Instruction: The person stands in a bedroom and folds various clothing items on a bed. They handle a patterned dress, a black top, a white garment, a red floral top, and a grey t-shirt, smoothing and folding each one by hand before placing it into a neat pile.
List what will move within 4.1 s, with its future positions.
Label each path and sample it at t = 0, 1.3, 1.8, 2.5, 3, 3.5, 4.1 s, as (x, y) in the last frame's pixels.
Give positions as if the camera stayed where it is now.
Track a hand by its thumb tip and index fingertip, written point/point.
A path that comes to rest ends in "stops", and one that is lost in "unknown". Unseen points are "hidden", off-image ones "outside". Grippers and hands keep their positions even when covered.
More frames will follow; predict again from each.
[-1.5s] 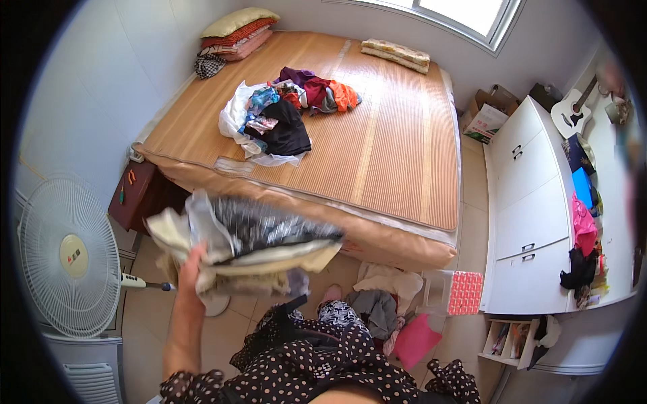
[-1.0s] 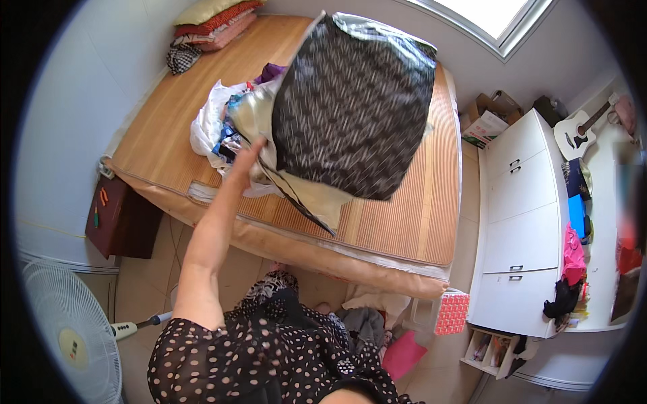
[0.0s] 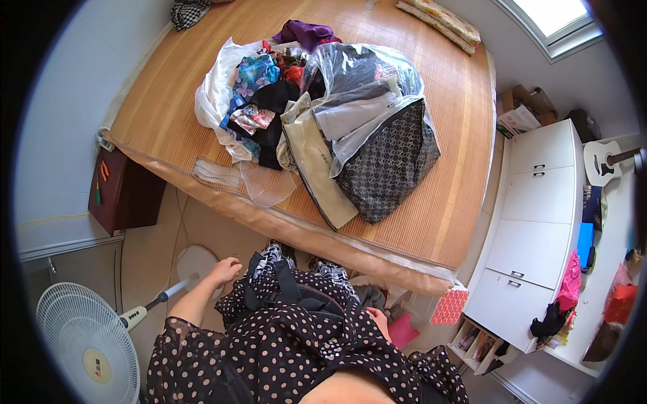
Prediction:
black patterned plastic bag with silver back: (389, 162) (401, 197) (406, 214) (410, 216) (425, 250) (426, 251) (360, 195)
left hand: (239, 266)/(239, 262) (253, 288)/(251, 285) (325, 233)/(325, 225) (396, 266)/(415, 262) (351, 220)/(346, 203) (368, 216)/(371, 210) (342, 232)/(335, 204)
right hand: (368, 311)/(368, 307) (401, 242)/(400, 236) (401, 261)/(399, 255) (423, 258)/(429, 249) (452, 307)/(453, 301) (447, 304)/(444, 298) (336, 242)/(331, 220)

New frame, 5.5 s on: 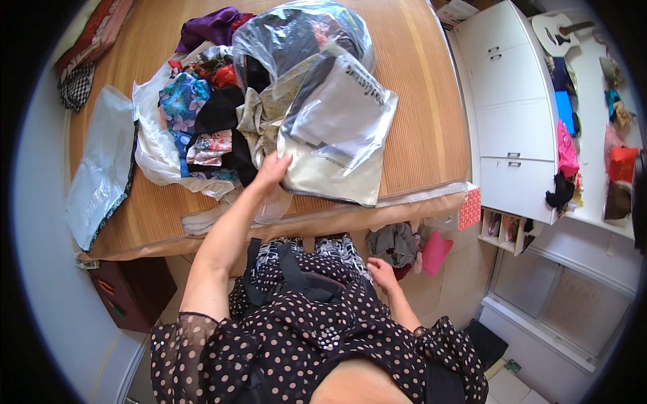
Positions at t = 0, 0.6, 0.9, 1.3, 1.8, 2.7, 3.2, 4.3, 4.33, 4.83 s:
stack of Men's Clothing packages: (337, 129) (345, 167) (355, 170) (354, 169) (365, 166) (399, 103) (411, 75) stops
large clear plastic bag of clothes: (301, 38) (301, 38) (301, 38) (301, 38) (301, 38) (301, 38) (301, 38) (307, 53) (307, 52) (308, 32)
pale yellow and blue patterned dress: (265, 111) (265, 111) (265, 111) (265, 111) (265, 111) (265, 111) (296, 122) (340, 174) (340, 173) (337, 168)
left hand: (290, 156)/(290, 156) (305, 214)/(300, 212) (309, 184)/(298, 181) (312, 174)/(307, 174) (328, 176)/(323, 177) (297, 174)/(289, 169) (298, 143)/(274, 129) (325, 117)/(332, 91) (325, 114)/(331, 88) (300, 37)/(306, 25)
right hand: (368, 266)/(369, 261) (410, 208)/(411, 204) (422, 204)/(420, 204) (414, 211)/(413, 208) (414, 205)/(409, 201) (422, 114)/(414, 112) (393, 164)/(394, 161) (362, 176)/(368, 164) stops

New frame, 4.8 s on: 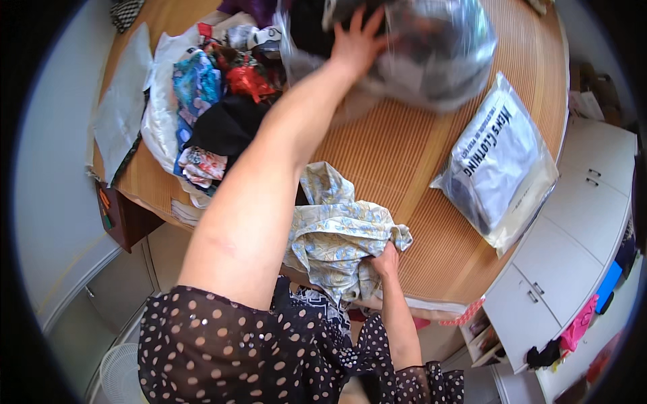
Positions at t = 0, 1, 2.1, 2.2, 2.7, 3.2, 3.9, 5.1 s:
large clear plastic bag of clothes: (394, 48) (314, 165) stops
pale yellow and blue patterned dress: (342, 237) (341, 258) (337, 260) (337, 258) (343, 236) (342, 273) (327, 292) (330, 241)
left hand: (381, 49)/(397, 34) (276, 221)/(274, 216) (263, 222)/(264, 220) (270, 228)/(270, 224) (253, 224)/(250, 220) (314, 240)/(317, 236) (361, 264)/(371, 245) (179, 214)/(182, 206)
right hand: (367, 253)/(382, 242) (385, 278)/(397, 266) (396, 291)/(398, 282) (395, 291)/(397, 283) (392, 290)/(393, 284) (381, 303)/(379, 296) (356, 332)/(352, 321) (415, 316)/(418, 309)

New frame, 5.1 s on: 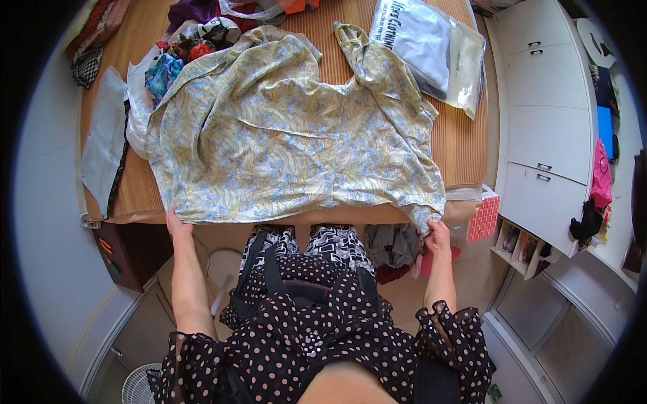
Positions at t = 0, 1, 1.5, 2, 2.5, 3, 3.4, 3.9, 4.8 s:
pale yellow and blue patterned dress: (298, 136) (301, 152) (288, 145) (320, 153) (321, 154) (316, 147) (321, 152) (407, 63) (340, 100)
left hand: (171, 206)/(173, 201) (167, 217)/(167, 214) (169, 219)/(170, 215) (184, 227)/(186, 225) (174, 243)/(176, 240) (202, 185)/(200, 178) (254, 110)/(243, 87) (161, 30)/(166, 22) (231, 142)/(230, 143)
right hand: (432, 219)/(431, 212) (445, 232)/(443, 229) (434, 234)/(432, 229) (430, 239)/(428, 236) (440, 193)/(445, 192) (411, 124)/(429, 108) (429, 184)/(429, 179) (587, 136)/(582, 122) (441, 196)/(449, 193)

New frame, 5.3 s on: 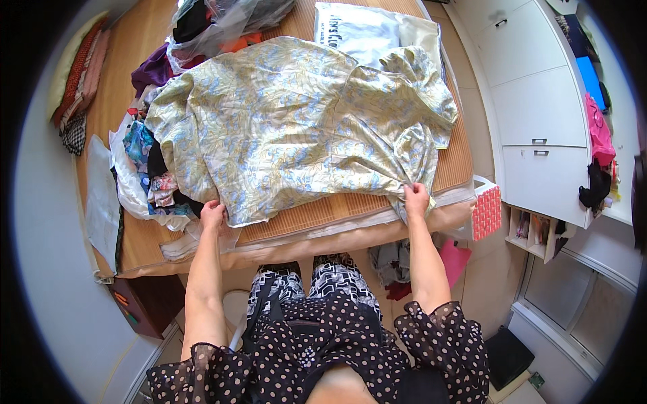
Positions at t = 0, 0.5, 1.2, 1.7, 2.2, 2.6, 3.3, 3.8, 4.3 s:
pale yellow and blue patterned dress: (303, 129) (315, 168) (305, 182) (306, 179) (304, 193) (310, 200) (309, 209) (311, 205) (315, 182)
left hand: (221, 204)/(217, 201) (175, 225)/(180, 218) (183, 247)/(183, 244) (186, 245)/(184, 242) (190, 278)/(196, 274) (197, 292)/(197, 285) (189, 291)/(191, 286) (171, 266)/(177, 259) (172, 235)/(181, 226)
right hand: (406, 188)/(411, 185) (398, 265)/(394, 264) (423, 263)/(420, 260) (428, 274)/(429, 270) (441, 282)/(434, 283) (443, 280)/(436, 284) (447, 282)/(441, 284) (464, 251)/(458, 250) (454, 189)/(443, 185)

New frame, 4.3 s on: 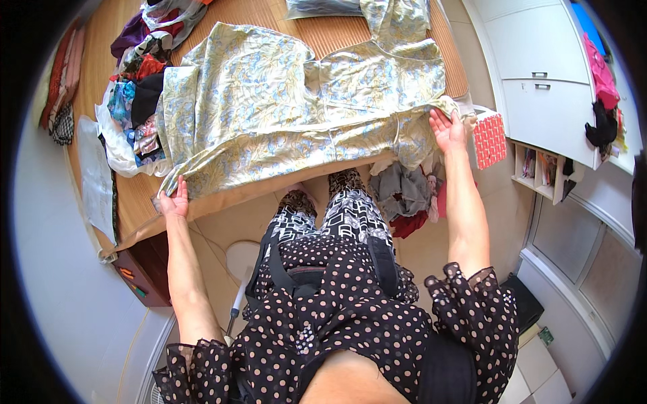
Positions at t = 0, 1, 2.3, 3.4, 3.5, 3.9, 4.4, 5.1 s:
pale yellow and blue patterned dress: (303, 106) (298, 111) (278, 122) (260, 145) (261, 147) (259, 147) (277, 93) (261, 105)
left hand: (162, 190)/(170, 180) (259, 100)/(251, 82) (296, 120)/(295, 114) (246, 175)/(243, 169) (240, 176)/(237, 172) (233, 176)/(233, 173) (237, 31)/(234, 18) (158, 160)/(155, 155)
right hand: (454, 111)/(442, 107) (380, 55)/(375, 46) (401, 148)/(398, 137) (415, 174)/(413, 165) (419, 177)/(417, 168) (421, 176)/(419, 168) (418, 18)/(413, 2) (387, 150)/(384, 137)

